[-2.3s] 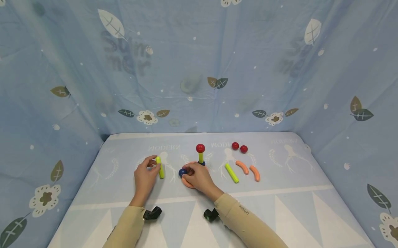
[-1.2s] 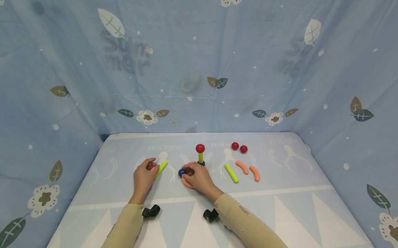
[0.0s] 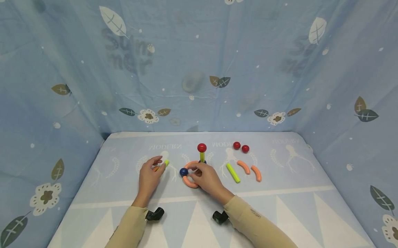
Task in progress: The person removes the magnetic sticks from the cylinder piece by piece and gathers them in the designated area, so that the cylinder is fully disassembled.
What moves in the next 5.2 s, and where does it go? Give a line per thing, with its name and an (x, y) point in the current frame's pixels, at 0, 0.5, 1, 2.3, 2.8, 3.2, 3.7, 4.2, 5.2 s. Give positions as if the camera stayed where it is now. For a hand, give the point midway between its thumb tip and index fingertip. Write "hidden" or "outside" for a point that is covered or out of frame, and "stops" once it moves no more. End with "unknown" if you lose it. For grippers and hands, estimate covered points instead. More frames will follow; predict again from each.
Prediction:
red ball: (202, 147) (202, 147) (202, 147) (202, 147) (203, 148) (209, 146) (228, 150) (234, 153) (234, 152)
left hand: (161, 161) (169, 162) (180, 159) (200, 154) stops
right hand: (187, 173) (196, 173) (206, 167) (199, 148) (200, 148) (207, 146) (225, 150) (232, 152) (231, 153)

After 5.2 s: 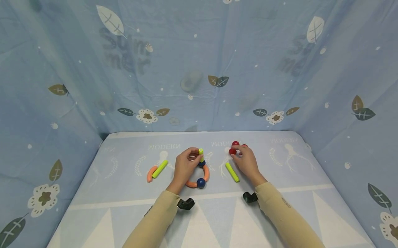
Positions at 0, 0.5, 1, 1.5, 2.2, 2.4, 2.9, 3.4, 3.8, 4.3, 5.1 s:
lime green straight stick: (201, 155) (201, 155) (201, 155) (201, 155) (201, 155) (202, 154) (203, 154) (206, 152) (212, 156) (219, 160) (221, 164)
left hand: (200, 154) (196, 156) (195, 161) (198, 162) stops
right hand: (230, 152) (223, 155) (212, 161) (203, 159) (199, 158) (200, 158) (201, 157) (205, 156) (211, 156) (216, 161) (218, 165)

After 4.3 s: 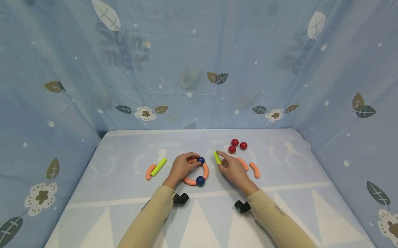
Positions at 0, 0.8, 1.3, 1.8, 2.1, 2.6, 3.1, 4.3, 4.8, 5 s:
right hand: (215, 159) (217, 163) (218, 163) (218, 163) (217, 165) (214, 168) (207, 173) (196, 181) (197, 181) (200, 179)

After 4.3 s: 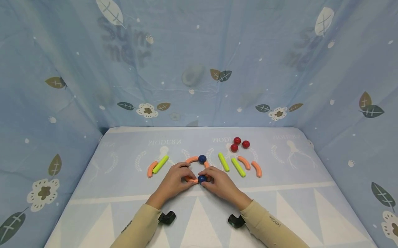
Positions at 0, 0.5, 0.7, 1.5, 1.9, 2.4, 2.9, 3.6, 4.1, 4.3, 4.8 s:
dark blue ball: (202, 179) (203, 179) (205, 177) (209, 174) stops
left hand: (194, 182) (194, 182) (194, 183) (194, 183) (194, 183) (194, 182) (189, 175) (180, 168) stops
right hand: (198, 180) (199, 179) (202, 177) (206, 173) (207, 174) (207, 174) (205, 175) (195, 180) (186, 179) stops

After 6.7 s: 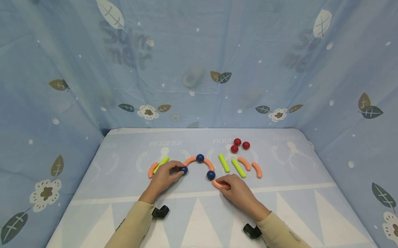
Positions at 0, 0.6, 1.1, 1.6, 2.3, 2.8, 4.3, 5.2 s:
orange curved stick: (220, 185) (228, 179) (229, 179) (230, 179) hidden hidden hidden hidden
dark blue ball: (200, 158) (200, 158) (200, 158) (200, 158) (200, 158) (200, 158) (199, 160) (190, 161)
orange curved stick: (210, 164) (210, 164) (210, 164) (210, 164) (210, 164) (210, 164) (208, 164) (201, 163)
dark blue ball: (184, 169) (184, 169) (184, 169) (184, 169) (184, 169) (184, 169) hidden (178, 182)
left hand: (183, 171) (183, 170) (183, 170) (182, 171) (182, 170) (183, 170) (204, 161) (196, 162)
right hand: (216, 186) (226, 180) (226, 178) (225, 176) (217, 176) (209, 175) (207, 175) (207, 171)

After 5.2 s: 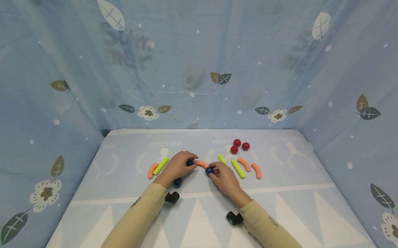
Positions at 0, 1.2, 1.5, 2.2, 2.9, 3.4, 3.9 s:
dark blue ball: (210, 171) (209, 171) (209, 170) (209, 170) (210, 171) (215, 169) (234, 156)
left hand: (196, 163) (199, 164) (201, 166) stops
right hand: (207, 171) (205, 170) (205, 170) (205, 171) (206, 171) (212, 169) (231, 156)

